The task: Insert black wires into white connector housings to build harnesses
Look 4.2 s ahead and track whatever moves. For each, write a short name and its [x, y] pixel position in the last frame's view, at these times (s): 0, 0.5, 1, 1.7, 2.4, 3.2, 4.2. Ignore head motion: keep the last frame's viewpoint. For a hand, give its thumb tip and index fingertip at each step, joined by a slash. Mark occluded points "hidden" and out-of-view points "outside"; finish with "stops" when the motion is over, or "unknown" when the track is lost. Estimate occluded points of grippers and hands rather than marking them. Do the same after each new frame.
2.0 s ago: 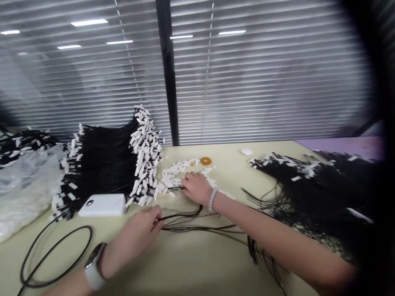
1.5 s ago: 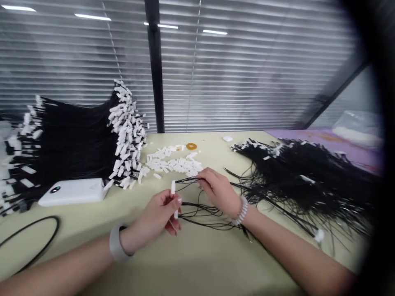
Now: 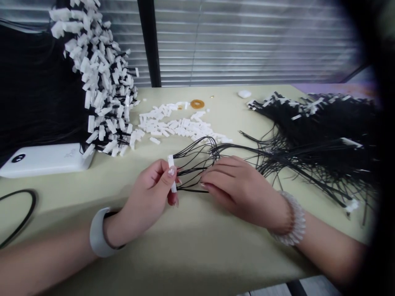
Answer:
black wire harness with white connector: [191, 169] [191, 168] [195, 171] [196, 170] [198, 174] stops
left hand: [175, 166]/[177, 176] [175, 168]/[175, 177] [178, 175]/[178, 182] [180, 171]/[181, 178] [180, 176]/[183, 182] [183, 179]/[185, 180] [184, 175]/[183, 186]
right hand: [207, 184]/[204, 186] [213, 185]/[205, 185] [211, 188]/[204, 188] [219, 176]/[213, 178] [202, 195]/[196, 202] [206, 195]/[198, 198] [209, 195]/[204, 200]

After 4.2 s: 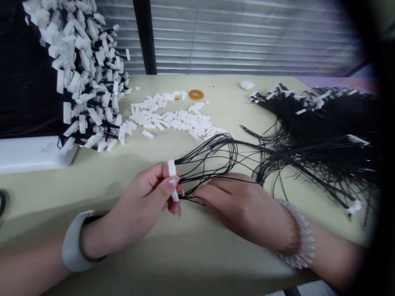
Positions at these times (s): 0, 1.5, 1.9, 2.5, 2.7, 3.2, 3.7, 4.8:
black wire harness with white connector: [196, 172] [186, 156] [187, 157] [194, 168] [194, 169] [194, 171] stops
left hand: [178, 176]/[177, 188] [163, 158]/[165, 169] [164, 159]/[166, 168] [172, 173]/[176, 178] [173, 175]/[176, 178] [175, 176]/[177, 180] [178, 183]/[180, 185] [177, 177]/[176, 191]
right hand: [206, 198]/[200, 202] [243, 196]/[249, 204] [227, 197]/[221, 200] [217, 186]/[212, 193] [215, 189]/[208, 194] [208, 202]/[197, 204] [204, 198]/[196, 205] [201, 199]/[195, 201]

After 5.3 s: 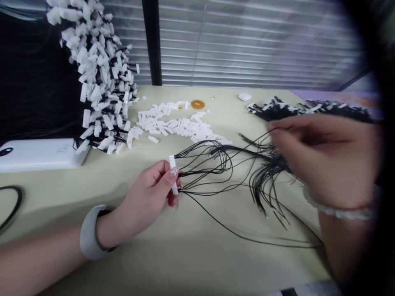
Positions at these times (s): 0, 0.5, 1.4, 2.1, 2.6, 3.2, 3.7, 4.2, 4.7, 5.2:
black wire harness with white connector: [201, 172] [202, 177] [199, 180] [195, 171] [193, 169] [194, 170] [194, 166] [198, 170] [195, 177] [195, 178]
left hand: [178, 168]/[178, 182] [176, 168]/[179, 180] [176, 168]/[179, 179] [170, 162]/[174, 174] [170, 162]/[173, 174] [171, 162]/[172, 176] [170, 160]/[172, 172] [173, 164]/[176, 176] [176, 167]/[178, 182] [175, 166]/[177, 180]
right hand: [276, 142]/[272, 126] [286, 145]/[294, 100] [225, 173]/[222, 171] unknown

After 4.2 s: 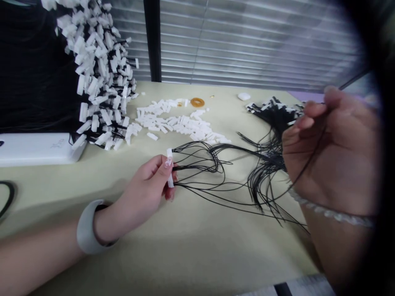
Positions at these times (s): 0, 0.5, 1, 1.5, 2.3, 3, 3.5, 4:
black wire harness with white connector: [197, 168] [195, 175] [195, 175] [194, 173] [199, 179] [201, 189] [199, 191] [198, 192]
left hand: [173, 161]/[176, 173] [176, 164]/[177, 179] [175, 163]/[176, 177] [175, 162]/[176, 173] [178, 167]/[177, 180] [182, 176]/[181, 192] [183, 176]/[181, 193] [185, 177]/[181, 197]

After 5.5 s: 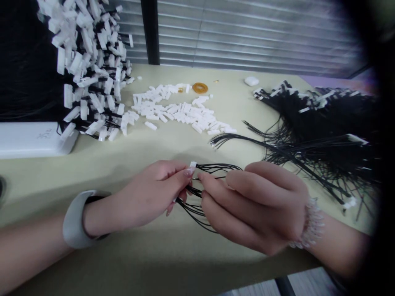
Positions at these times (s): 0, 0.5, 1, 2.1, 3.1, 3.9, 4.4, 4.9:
black wire harness with white connector: [199, 189] [200, 193] [208, 171] [201, 185] [196, 163] [207, 171] [206, 177] [205, 179]
left hand: [195, 166]/[190, 190] [197, 171]/[190, 191] [179, 156]/[182, 171] [190, 166]/[186, 189] [177, 152]/[178, 169] [180, 159]/[182, 175] [183, 163]/[183, 182] [183, 165]/[182, 182]
right hand: [212, 199]/[206, 197] [209, 192]/[210, 190] [250, 152]/[252, 147] [205, 179]/[206, 185] [215, 181]/[217, 188] unknown

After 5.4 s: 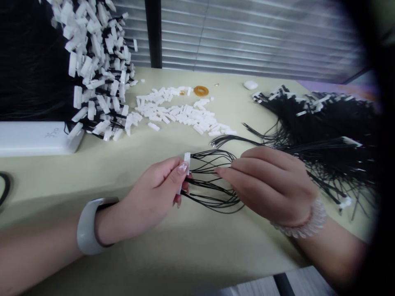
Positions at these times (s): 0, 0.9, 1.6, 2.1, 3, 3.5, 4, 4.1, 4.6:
black wire harness with white connector: [209, 181] [202, 163] [196, 152] [193, 145] [194, 141] [206, 169] [207, 175] [207, 175] [206, 179]
left hand: [187, 165]/[187, 182] [177, 153]/[180, 168] [170, 145]/[171, 155] [166, 144]/[169, 154] [164, 146]/[166, 155] [177, 158]/[182, 169] [179, 158]/[182, 173] [180, 158]/[182, 173] [184, 161]/[184, 179]
right hand: [227, 177]/[223, 177] [241, 177]/[248, 179] [224, 180]/[230, 178] [227, 182]/[226, 184] unknown

